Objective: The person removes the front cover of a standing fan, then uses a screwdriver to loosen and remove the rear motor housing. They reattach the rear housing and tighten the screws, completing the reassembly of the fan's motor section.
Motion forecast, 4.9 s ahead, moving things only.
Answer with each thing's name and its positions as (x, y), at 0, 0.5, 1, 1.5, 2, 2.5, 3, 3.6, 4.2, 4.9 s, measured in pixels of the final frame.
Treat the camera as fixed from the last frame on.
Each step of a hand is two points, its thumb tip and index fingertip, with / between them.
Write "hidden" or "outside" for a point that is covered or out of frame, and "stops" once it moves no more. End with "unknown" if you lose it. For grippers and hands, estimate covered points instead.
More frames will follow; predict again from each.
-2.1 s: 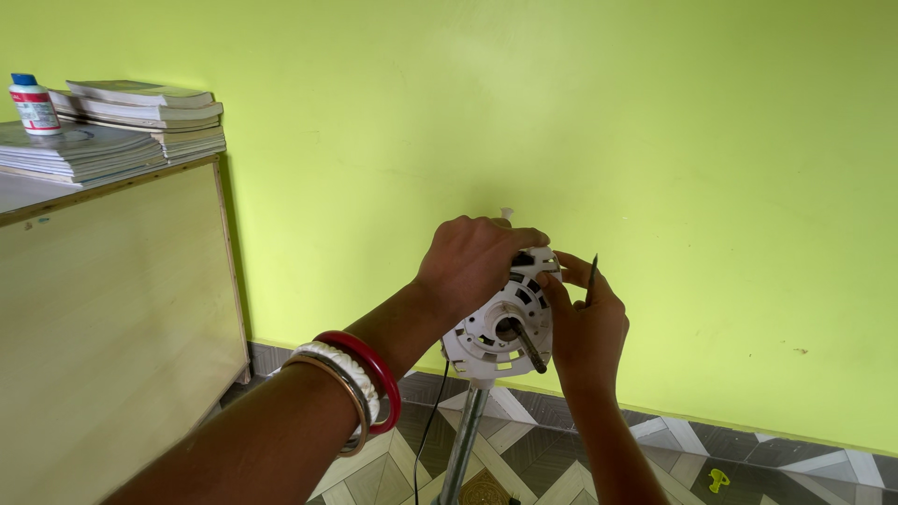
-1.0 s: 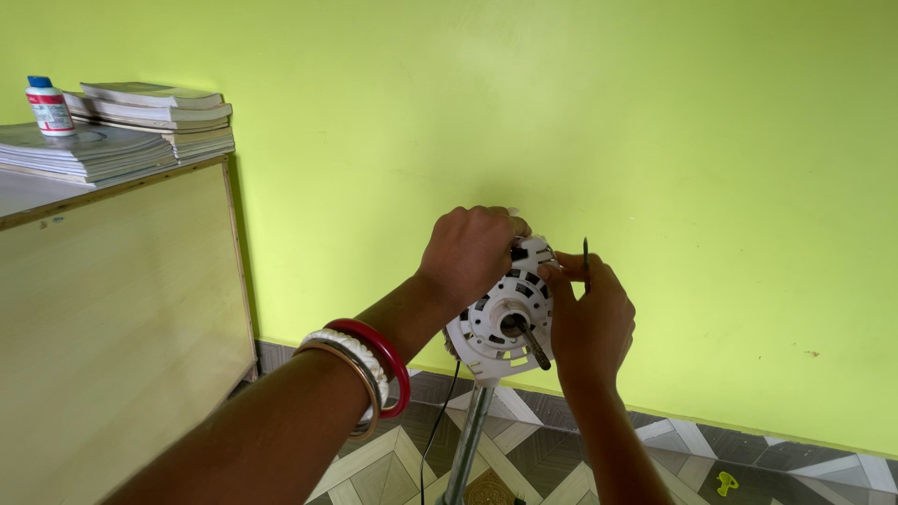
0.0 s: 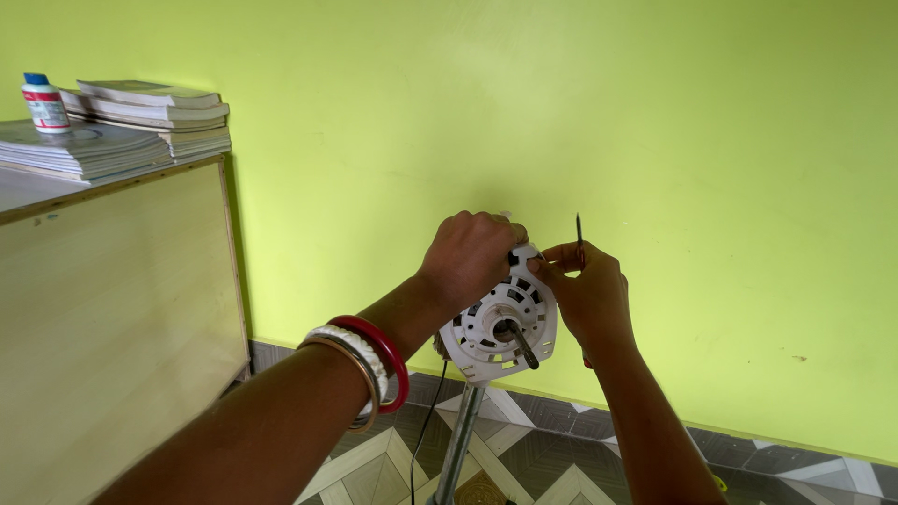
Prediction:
red-capped screwdriver: (581, 250) (581, 272) (591, 291) (563, 280) (577, 293) (557, 267) (582, 323) (572, 319) (559, 341) (580, 311)
left hand: (497, 254)/(507, 250) (494, 256)/(509, 251) (501, 248)/(515, 242) (498, 253)/(535, 234) (503, 258)/(542, 246) (510, 267)/(540, 248) (478, 261)/(483, 254) (484, 255)/(484, 257) (493, 249)/(504, 239) (481, 248)/(505, 243)
right hand: (530, 263)/(543, 264) (539, 271)/(545, 273) (550, 273)/(551, 273) (547, 265)/(553, 274) (551, 272)/(557, 269) (549, 272)/(553, 279) (550, 270)/(541, 267) (540, 274)/(539, 272) (538, 275)/(540, 277) (541, 267)/(540, 269)

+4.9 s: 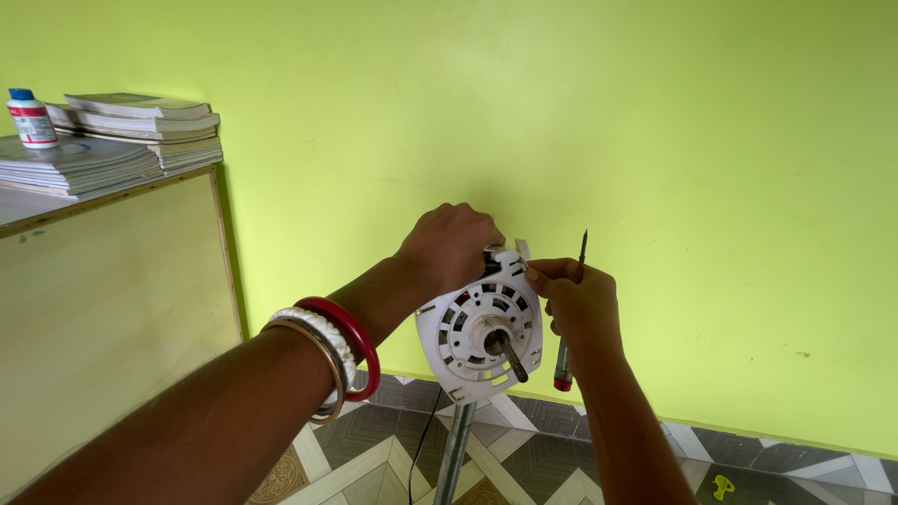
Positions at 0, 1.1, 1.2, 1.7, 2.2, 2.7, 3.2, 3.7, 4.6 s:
white vented fan motor cover: (483, 327) (489, 330) (488, 330) (491, 331) (493, 317) (496, 321) (500, 318) (499, 317) (496, 330)
red-capped screwdriver: (571, 317) (567, 312) (567, 314) (593, 296) (588, 330) (581, 370) (566, 357) (560, 328) (544, 260)
left hand: (470, 256)/(495, 250) (478, 326)/(456, 239) (473, 317)/(449, 250) (469, 319)/(431, 306) (453, 282)/(448, 277) (464, 288)/(463, 250) (473, 265)/(471, 241) (482, 267)/(469, 253) (445, 316)/(439, 275)
right hand: (531, 274)/(531, 275) (553, 288)/(552, 325) (551, 291)/(547, 306) (549, 282)/(544, 282) (559, 296)/(548, 299) (554, 335)/(546, 344) (555, 340)/(538, 343) (555, 335)/(566, 320) (487, 257)/(487, 247)

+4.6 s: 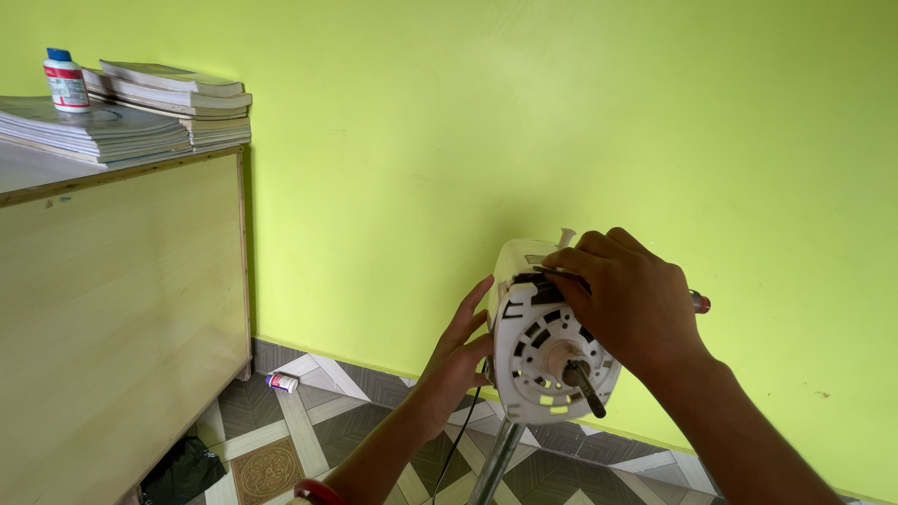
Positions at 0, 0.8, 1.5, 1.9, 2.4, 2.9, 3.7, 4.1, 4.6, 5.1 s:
red-capped screwdriver: (617, 286) (609, 282) (586, 263) (671, 355) (648, 357) (633, 383) (627, 390) (631, 380) (644, 366) (661, 350)
left hand: (497, 333)/(487, 288) (517, 361)/(485, 323) (508, 365)/(492, 304) (510, 362)/(496, 293) (509, 325)/(497, 285) (530, 325)/(494, 279) (527, 319)/(501, 286) (528, 314)/(513, 267) (521, 322)/(506, 268) (578, 313)/(523, 246)
right hand: (554, 277)/(553, 266) (566, 275)/(566, 269) (569, 270)/(554, 266) (634, 302)/(614, 304) (619, 316)/(613, 304) (620, 347)/(588, 357) (611, 357)/(594, 358) (607, 352)/(602, 344) (605, 345)/(617, 322) (623, 327)/(623, 310)

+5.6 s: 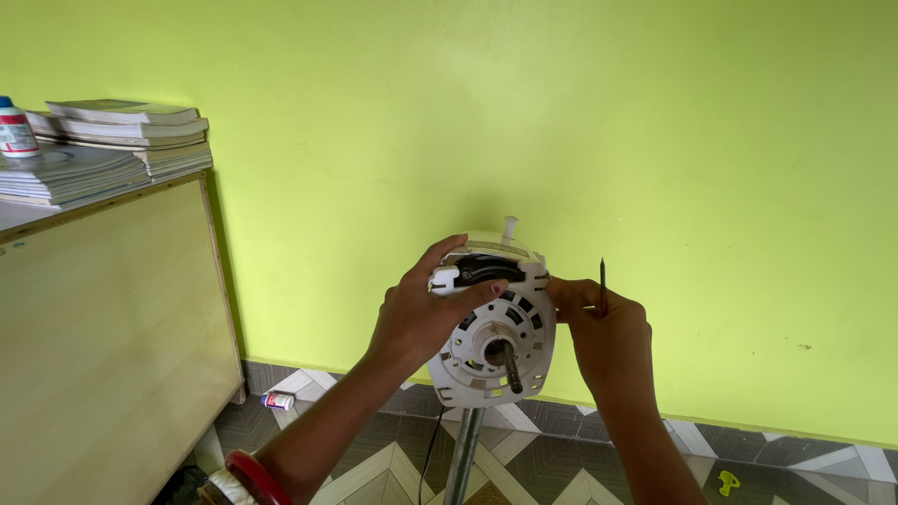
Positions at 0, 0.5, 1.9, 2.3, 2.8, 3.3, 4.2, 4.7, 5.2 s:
white vented fan motor cover: (491, 337) (496, 336) (496, 324) (501, 330) (507, 338) (505, 337) (515, 338) (514, 330) (511, 330)
red-capped screwdriver: (603, 299) (598, 327) (602, 348) (602, 350) (584, 389) (586, 400) (528, 267) (527, 245) (528, 246)
left hand: (505, 287)/(463, 239) (499, 294)/(455, 242) (474, 312)/(457, 265) (482, 323)/(450, 259) (402, 266)/(402, 285) (440, 260)/(476, 289) (443, 292)/(458, 307) (479, 377)/(449, 336) (473, 373)/(446, 335)
right hand: (552, 285)/(550, 288) (545, 286)/(545, 284) (556, 295)/(554, 293) (561, 296)/(558, 291) (591, 292)/(558, 327) (573, 294)/(551, 337) (498, 283)/(491, 257) (493, 276)/(489, 254) (490, 275)/(486, 257)

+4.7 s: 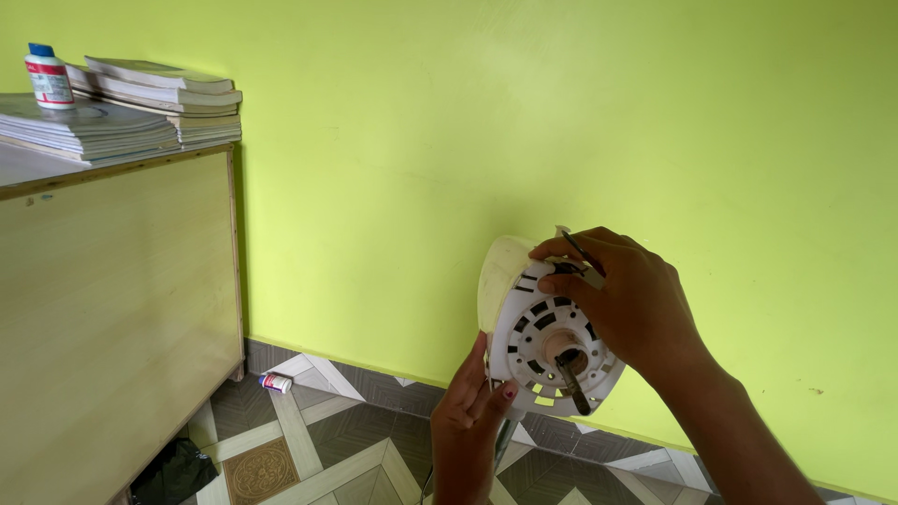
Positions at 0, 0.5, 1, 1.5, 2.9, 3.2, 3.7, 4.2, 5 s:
white vented fan motor cover: (556, 341) (552, 340) (550, 336) (542, 336) (536, 335) (540, 335) (569, 325) (562, 330) (579, 325)
red-capped screwdriver: (585, 255) (585, 256) (582, 255) (573, 257) (547, 261) (557, 270) (622, 413) (551, 394) (588, 384)
left hand: (512, 383)/(481, 338) (505, 379)/(477, 337) (482, 368)/(482, 343) (478, 364)/(483, 342) (490, 370)/(481, 343) (478, 358)/(484, 356) (488, 359)/(501, 363) (487, 364)/(496, 367) (500, 359)/(514, 366)
right hand: (547, 283)/(542, 260) (542, 281)/(537, 262) (542, 280)/(541, 262) (537, 274)/(543, 260) (531, 272)/(537, 255) (542, 268)/(549, 245) (554, 399)/(622, 380) (487, 368)/(619, 363) (512, 368)/(625, 352)

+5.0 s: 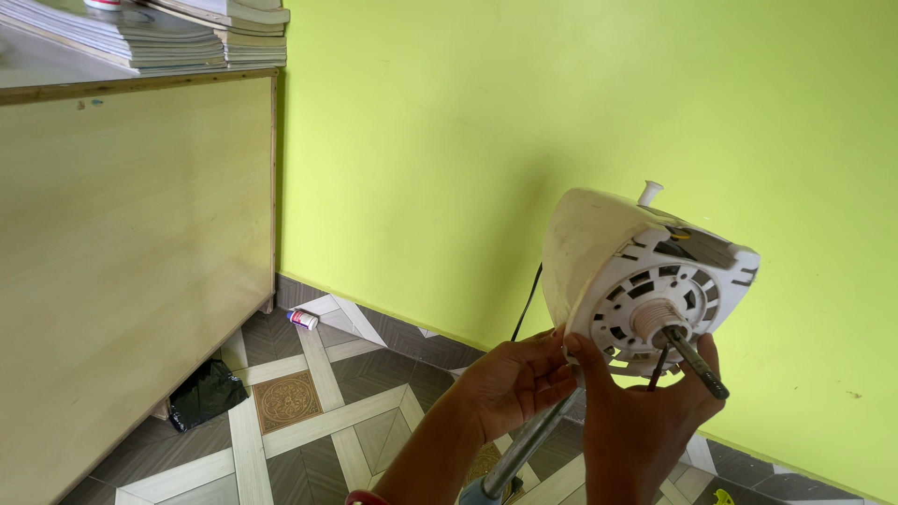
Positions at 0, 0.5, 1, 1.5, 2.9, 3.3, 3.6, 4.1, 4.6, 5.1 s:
white vented fan motor cover: (654, 306) (636, 295) (636, 293) (640, 295) (640, 294) (639, 286) (631, 289) (632, 295) (631, 289) (632, 285)
red-capped screwdriver: (658, 369) (641, 347) (643, 349) (648, 351) (655, 358) (656, 338) (640, 338) (631, 356) (625, 345) (636, 342)
left hand: (557, 332)/(570, 341) (544, 319)/(537, 289) (546, 297)/(553, 329) (548, 298)/(557, 331) (543, 300)/(570, 324) (543, 305)/(568, 325) (533, 308)/(556, 308) (542, 294)/(566, 323) stops
right hand: (574, 342)/(704, 340) (556, 326)/(711, 313) (556, 326)/(705, 311) (558, 325)/(707, 313) (563, 324)/(693, 298) (567, 307)/(697, 290) (561, 305)/(707, 294) (553, 335)/(687, 288) (562, 332)/(690, 278) (558, 329)/(670, 283)

